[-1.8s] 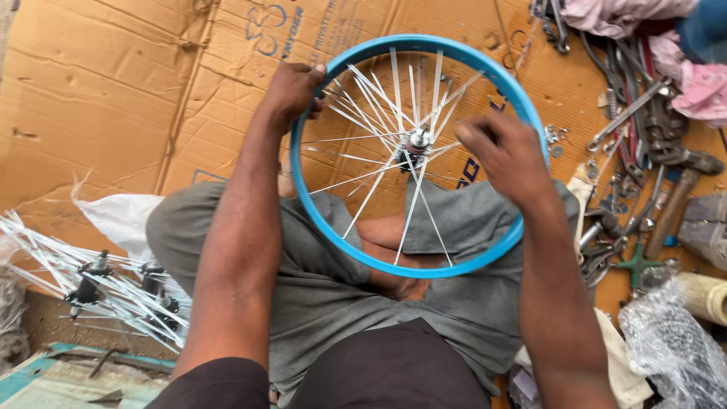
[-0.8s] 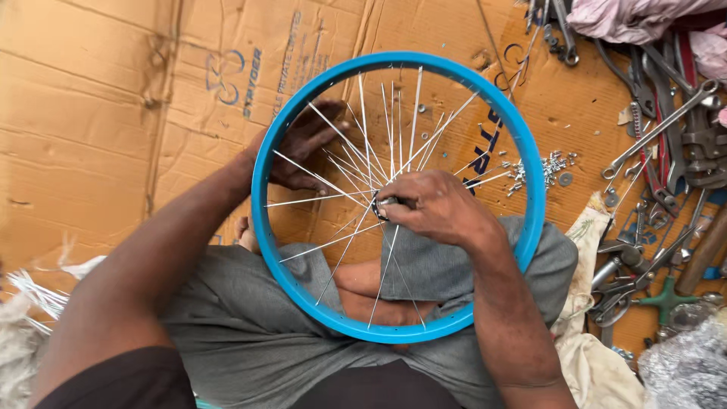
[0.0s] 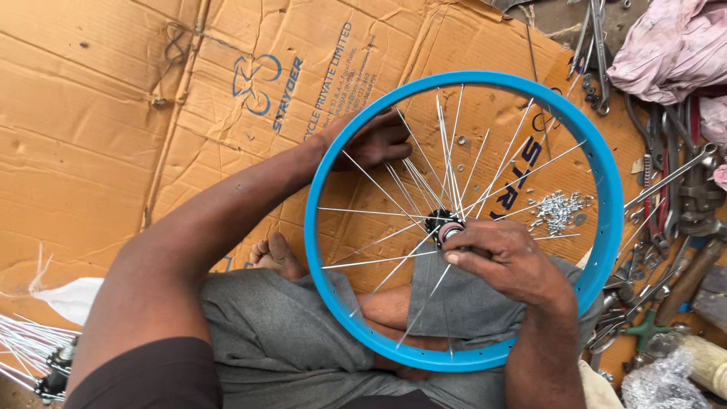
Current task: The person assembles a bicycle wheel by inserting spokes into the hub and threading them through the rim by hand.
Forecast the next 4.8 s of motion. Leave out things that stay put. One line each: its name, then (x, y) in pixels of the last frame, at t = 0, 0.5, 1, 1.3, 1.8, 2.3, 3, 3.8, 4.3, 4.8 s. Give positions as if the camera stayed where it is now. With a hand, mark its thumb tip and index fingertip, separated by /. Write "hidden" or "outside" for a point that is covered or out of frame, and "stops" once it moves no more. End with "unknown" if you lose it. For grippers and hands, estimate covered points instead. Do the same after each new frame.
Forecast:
blue bicycle wheel with spokes and hub: (460, 222) (456, 195) (412, 169) (435, 203) (432, 202) (448, 188) (397, 141) (400, 139) (402, 142) (398, 135)
left hand: (388, 165)/(393, 151) (384, 122)/(381, 118) (303, 106)/(305, 99) (147, 122)/(92, 77) (448, 306)/(433, 286) (411, 285)/(395, 275) (397, 185)/(360, 144) (395, 181)/(372, 141) (396, 185)/(380, 144) (392, 186)/(372, 142)
right hand: (451, 261)/(449, 250) (434, 260)/(435, 242) (406, 238)/(412, 214) (418, 240)/(431, 207) (480, 226)/(481, 209) (470, 243)/(470, 227) (437, 163)/(444, 139) (432, 135)/(439, 138) (430, 135)/(436, 137) (432, 160)/(435, 153)

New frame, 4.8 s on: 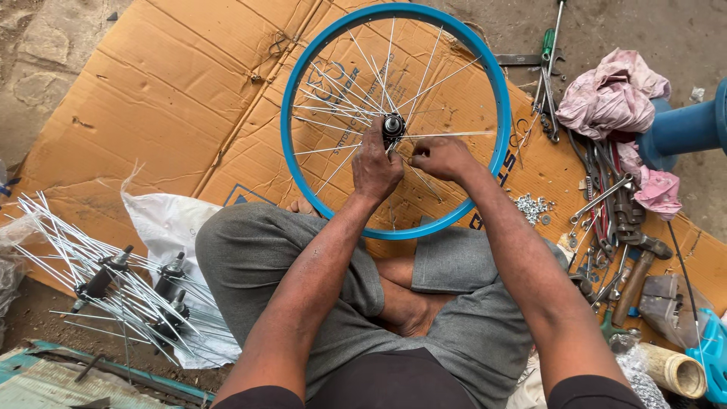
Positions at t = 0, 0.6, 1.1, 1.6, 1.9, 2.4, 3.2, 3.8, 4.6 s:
left hand: (389, 153)/(377, 113) (389, 151)/(379, 113) (385, 147)/(394, 128) (411, 146)/(401, 149) (401, 149)/(395, 151) (402, 150)/(392, 151) (404, 162)/(392, 156) (399, 187)/(390, 181) (406, 196)/(394, 192)
right hand: (419, 149)/(422, 146) (426, 127)/(431, 130) (427, 189)/(428, 182) (411, 212)/(401, 184) (409, 168)/(407, 163) (409, 159)/(410, 166) (420, 157)/(428, 154) (431, 168)/(427, 155) (427, 168)/(425, 159)

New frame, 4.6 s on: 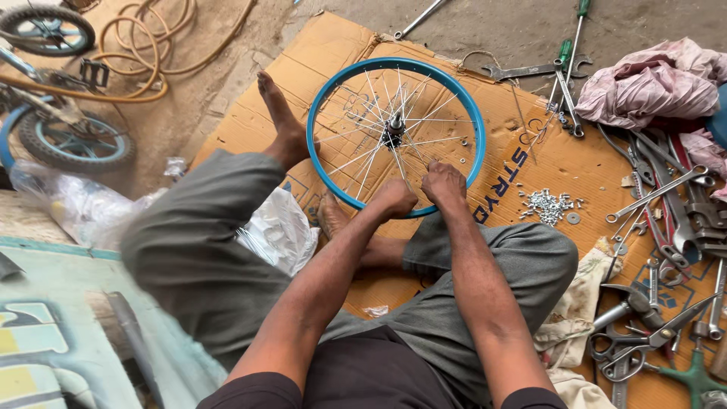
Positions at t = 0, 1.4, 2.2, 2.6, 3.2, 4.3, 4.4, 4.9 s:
blue bicycle wheel with spokes and hub: (394, 136) (399, 132) (386, 120) (385, 118) (397, 125) (383, 124) (388, 124) (405, 168)
left hand: (408, 196)/(402, 196) (396, 203)/(392, 203) (393, 196)/(387, 202) (399, 195)/(394, 193) (405, 194)/(398, 196) (403, 171)/(403, 173) (402, 182)/(401, 184) (413, 242)/(408, 242)
right hand: (428, 174)/(430, 171) (431, 166)/(436, 170) (422, 151)/(430, 151) (404, 145)/(415, 140) (407, 169)/(416, 168) (387, 168)/(399, 171) (377, 174)/(390, 182) (409, 203)/(417, 202)

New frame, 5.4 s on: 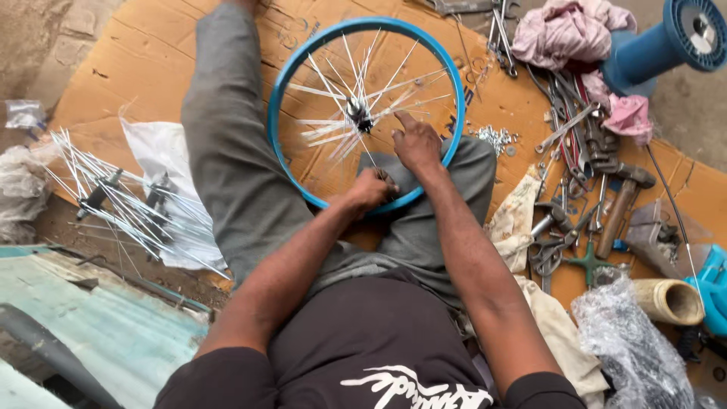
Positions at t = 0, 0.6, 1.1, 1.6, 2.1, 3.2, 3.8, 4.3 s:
left hand: (398, 191)/(389, 193) (404, 180)/(398, 184) (401, 172)/(399, 173) (397, 151)/(399, 163) (410, 167)/(406, 173) (413, 164)/(404, 168) stops
right hand: (392, 133)/(397, 114) (377, 111)/(384, 107) (384, 147)/(395, 158) (413, 164)/(415, 156) (441, 191)/(436, 184) (422, 191)/(420, 182) (414, 187)/(419, 181) (417, 183)/(424, 179)

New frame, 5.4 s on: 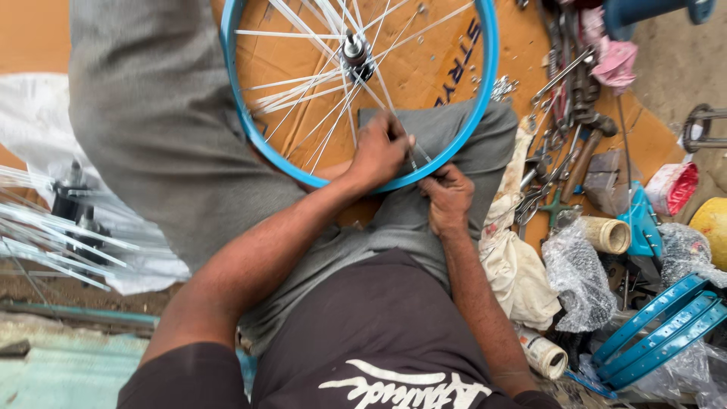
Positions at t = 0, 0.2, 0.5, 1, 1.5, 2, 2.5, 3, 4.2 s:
blue bicycle wheel with spokes and hub: (359, 60) (351, 53) (354, 54) (356, 50) (372, 42) (368, 42) (368, 45) (368, 37) (373, 45)
left hand: (411, 137)/(399, 136) (406, 148)/(401, 139) (400, 147)/(392, 144) (400, 154)/(389, 152) (411, 157)/(403, 154) (412, 162)/(405, 157) (415, 150)/(398, 152) (405, 157)/(401, 154) (363, 159)/(355, 156)
right hand: (420, 177)/(426, 174) (410, 176)/(416, 172) (401, 169)/(407, 168) (398, 171)/(405, 165) (409, 167)/(414, 163) (410, 172)/(413, 165) (409, 167)/(414, 162) (408, 166)/(416, 162) (442, 151)/(440, 165)

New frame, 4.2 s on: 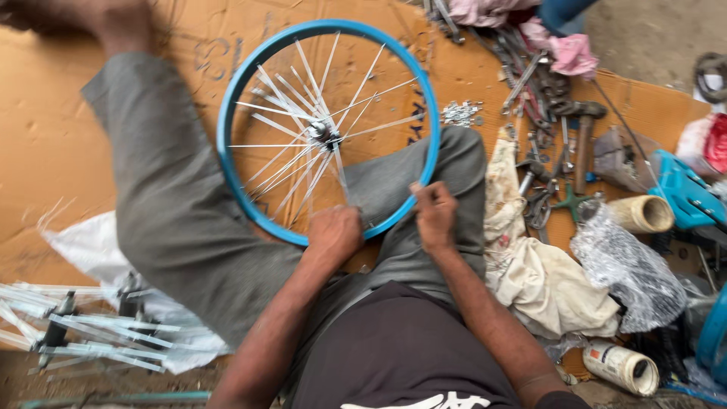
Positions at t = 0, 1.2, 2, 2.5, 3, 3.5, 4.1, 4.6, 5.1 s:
blue bicycle wheel with spokes and hub: (327, 134) (292, 142) (285, 140) (278, 139) (280, 139) (281, 143) (281, 145) (304, 143) (300, 141)
left hand: (357, 222)/(351, 222) (353, 206)/(347, 208) (342, 206)/(334, 206) (335, 207)/(327, 211) (337, 205)/(329, 205) (337, 208)/(332, 210) (339, 210)/(334, 213) (360, 214)/(346, 219) (364, 214)/(357, 219)
right hand: (418, 190)/(422, 202) (383, 226)/(379, 221) (358, 228)/(362, 229) (349, 229)/(354, 231) (350, 227)/(355, 227) (349, 230)/(354, 229) (346, 227)/(353, 225) (367, 231)/(370, 221) (365, 225)/(371, 220)

